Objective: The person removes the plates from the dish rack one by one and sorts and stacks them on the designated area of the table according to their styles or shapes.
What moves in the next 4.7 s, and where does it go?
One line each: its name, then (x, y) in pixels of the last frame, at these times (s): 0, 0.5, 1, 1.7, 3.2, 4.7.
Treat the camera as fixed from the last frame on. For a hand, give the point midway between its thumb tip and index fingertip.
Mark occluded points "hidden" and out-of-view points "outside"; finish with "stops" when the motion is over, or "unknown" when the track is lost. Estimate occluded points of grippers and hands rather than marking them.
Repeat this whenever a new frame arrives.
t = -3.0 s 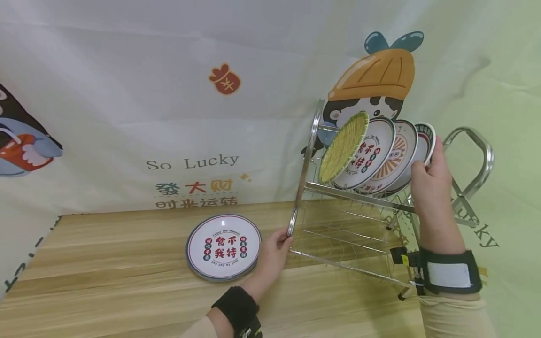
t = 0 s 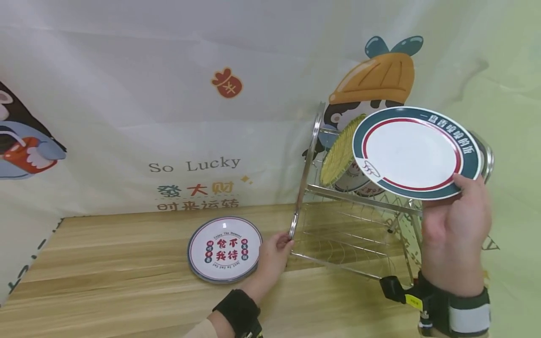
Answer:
white plate with wide teal rim: hidden (368, 163) (312, 193) (292, 200) (248, 205) (225, 246)
left hand: (284, 231) (267, 195) (262, 193) (248, 203) (212, 209) (200, 244)

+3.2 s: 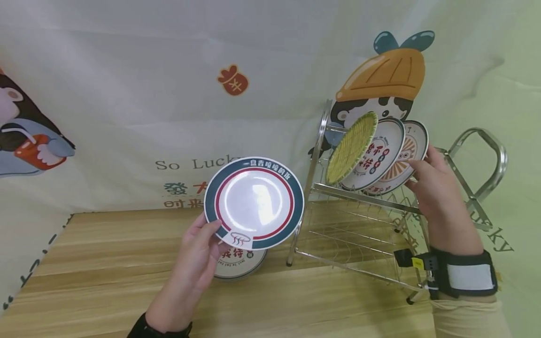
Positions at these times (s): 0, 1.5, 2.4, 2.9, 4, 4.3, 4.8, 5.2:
white plate with wide teal rim: (254, 203) (230, 244) (226, 246) (227, 246) stops
left hand: (218, 207) (206, 241) (203, 248) (204, 250) (200, 244) (200, 243) (211, 224) (259, 223)

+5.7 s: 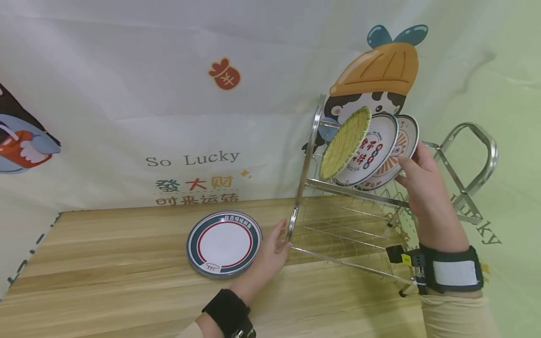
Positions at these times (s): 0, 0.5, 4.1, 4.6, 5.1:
white plate with orange sunburst: (395, 154) (394, 154) (402, 138) (365, 149) (310, 174)
left hand: (282, 225) (284, 224) (281, 221) (266, 187) (252, 177)
right hand: (387, 142) (386, 142) (433, 156) (395, 160) (344, 174)

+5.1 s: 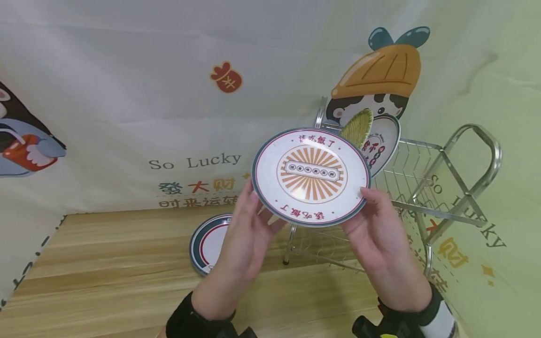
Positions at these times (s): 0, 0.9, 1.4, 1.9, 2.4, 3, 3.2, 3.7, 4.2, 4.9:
white plate with orange sunburst: (311, 177) (279, 188) (266, 191) (260, 193) (254, 194) (236, 218) (227, 227) (221, 239) (221, 243) (220, 244)
left hand: (253, 179) (227, 188) (216, 191) (213, 191) (208, 193) (200, 213) (195, 223) (192, 234) (192, 237) (192, 244)
right hand: (346, 175) (335, 172) (395, 146) (386, 138) (369, 138) stops

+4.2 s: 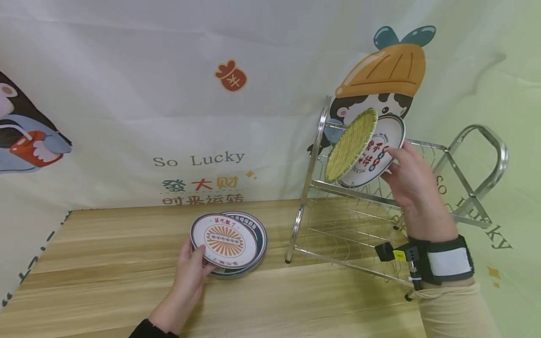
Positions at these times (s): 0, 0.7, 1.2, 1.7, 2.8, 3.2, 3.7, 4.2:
left hand: (195, 235) (195, 241) (194, 241) (196, 241) (212, 222) (260, 224) (284, 222) (288, 221)

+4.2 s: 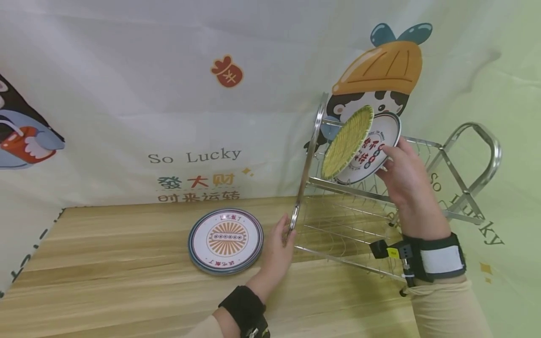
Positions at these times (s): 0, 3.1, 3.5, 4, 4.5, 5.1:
white plate with red Chinese characters: (371, 149) hidden (382, 131) (346, 147) (295, 175) (268, 194)
left hand: (284, 218) (286, 223) (286, 223) (271, 210) (230, 176) (222, 190)

